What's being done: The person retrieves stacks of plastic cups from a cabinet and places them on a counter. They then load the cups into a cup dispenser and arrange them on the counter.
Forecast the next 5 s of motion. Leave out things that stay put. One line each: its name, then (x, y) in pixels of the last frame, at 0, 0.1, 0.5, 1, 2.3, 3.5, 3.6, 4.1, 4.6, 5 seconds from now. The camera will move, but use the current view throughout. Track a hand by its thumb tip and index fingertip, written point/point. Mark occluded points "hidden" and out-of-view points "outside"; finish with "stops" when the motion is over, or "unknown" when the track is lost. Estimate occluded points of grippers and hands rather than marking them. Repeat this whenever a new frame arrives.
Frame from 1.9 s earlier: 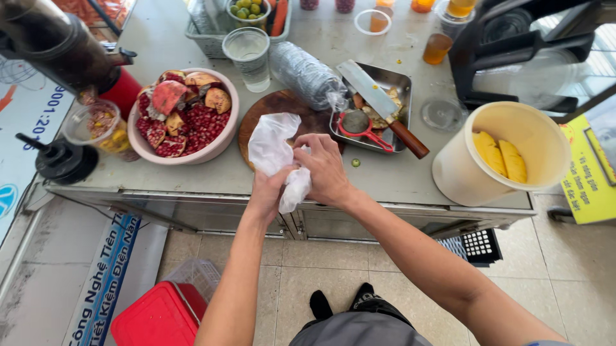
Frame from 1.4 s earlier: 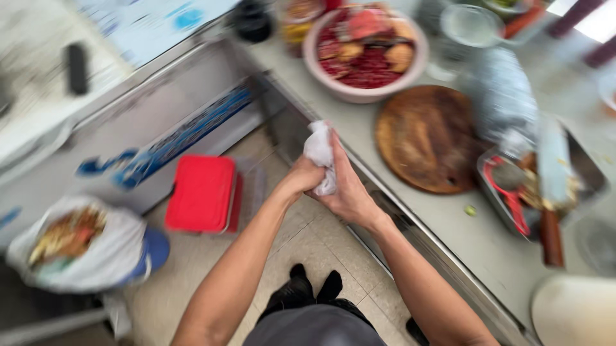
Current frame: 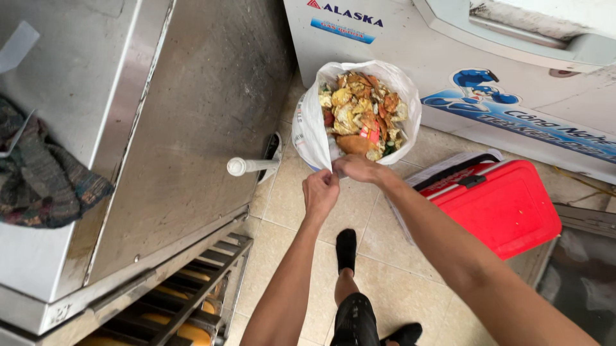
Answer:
left hand: (334, 174)/(332, 181) (334, 177)/(333, 185) (350, 168)/(350, 178) outside unknown
right hand: (335, 168)/(333, 171) (327, 169)/(329, 173) (368, 156)/(360, 155) outside unknown

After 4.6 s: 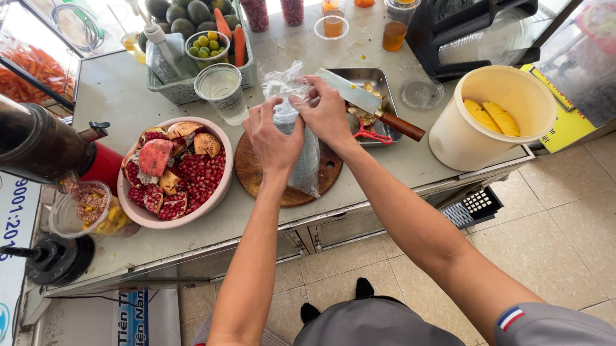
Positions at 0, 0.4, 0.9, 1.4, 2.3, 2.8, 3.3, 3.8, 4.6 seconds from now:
stack of clear plastic cup lids: (299, 144) (297, 143) (293, 137) (286, 138) (304, 125) (296, 134) (301, 150) (299, 140) (305, 144)
clear plastic sleeve: (296, 133) (295, 134) (291, 127) (284, 125) (300, 120) (291, 127) (298, 139) (298, 130) (302, 139)
left hand: (299, 117)/(277, 97) (271, 117)/(265, 100) (269, 124)/(270, 96) (281, 102)/(275, 94) (279, 103)/(278, 99) (246, 112)/(249, 110) (281, 111)/(271, 96) (266, 111)/(262, 104) (272, 116)/(266, 111)
right hand: (293, 99)/(302, 77) (297, 103)/(294, 73) (305, 104)/(303, 98) (287, 101)/(303, 71) (309, 55)/(303, 59) (319, 86)/(313, 82) (303, 94)/(301, 89) (325, 84)/(322, 92) (328, 128)/(331, 116)

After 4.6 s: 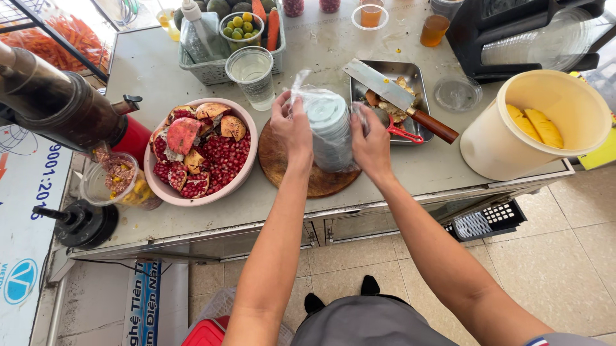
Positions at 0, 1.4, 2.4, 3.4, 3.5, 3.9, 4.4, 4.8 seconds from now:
stack of clear plastic cup lids: (330, 130) (364, 135) (420, 66) (409, 73) (419, 72) (440, 82) (433, 82) (427, 69)
clear plastic sleeve: (328, 125) (355, 132) (455, 43) outside outside (319, 104) (317, 118) (317, 118)
left hand: (297, 98)/(291, 93) (324, 146)/(329, 155) outside unknown
right hand: (354, 116)/(357, 103) (392, 128)/(396, 103) (450, 94)/(414, 84) (436, 99)/(396, 91) (445, 101)/(406, 93) (468, 108)/(426, 100) (456, 111)/(419, 99) (449, 101)/(449, 89)

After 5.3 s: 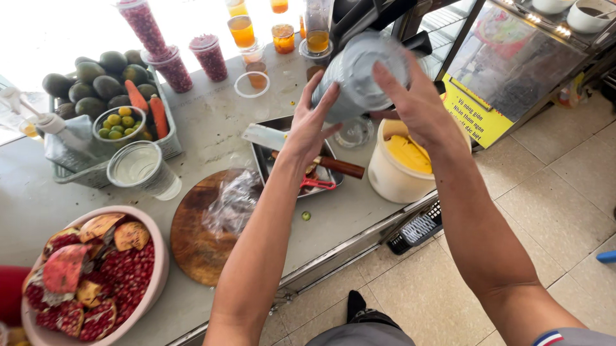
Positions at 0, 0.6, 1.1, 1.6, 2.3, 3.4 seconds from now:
stack of clear plastic cup lids: (354, 81) (430, 29) (389, 37) (391, 31) (387, 39) (387, 39)
clear plastic sleeve: (232, 203) (232, 203) (232, 203) (232, 203) (245, 217) (316, 161)
left hand: (334, 88)/(322, 71) (373, 41)/(377, 29) (354, 62)/(345, 59) (356, 71)/(349, 64) (251, 236)/(230, 193) (315, 142)/(310, 141)
right hand: (392, 63)/(391, 47) (461, 27)/(462, 3) (403, 36)/(413, 16) (413, 36)/(426, 7) (320, 191)/(309, 163) (358, 129)/(346, 123)

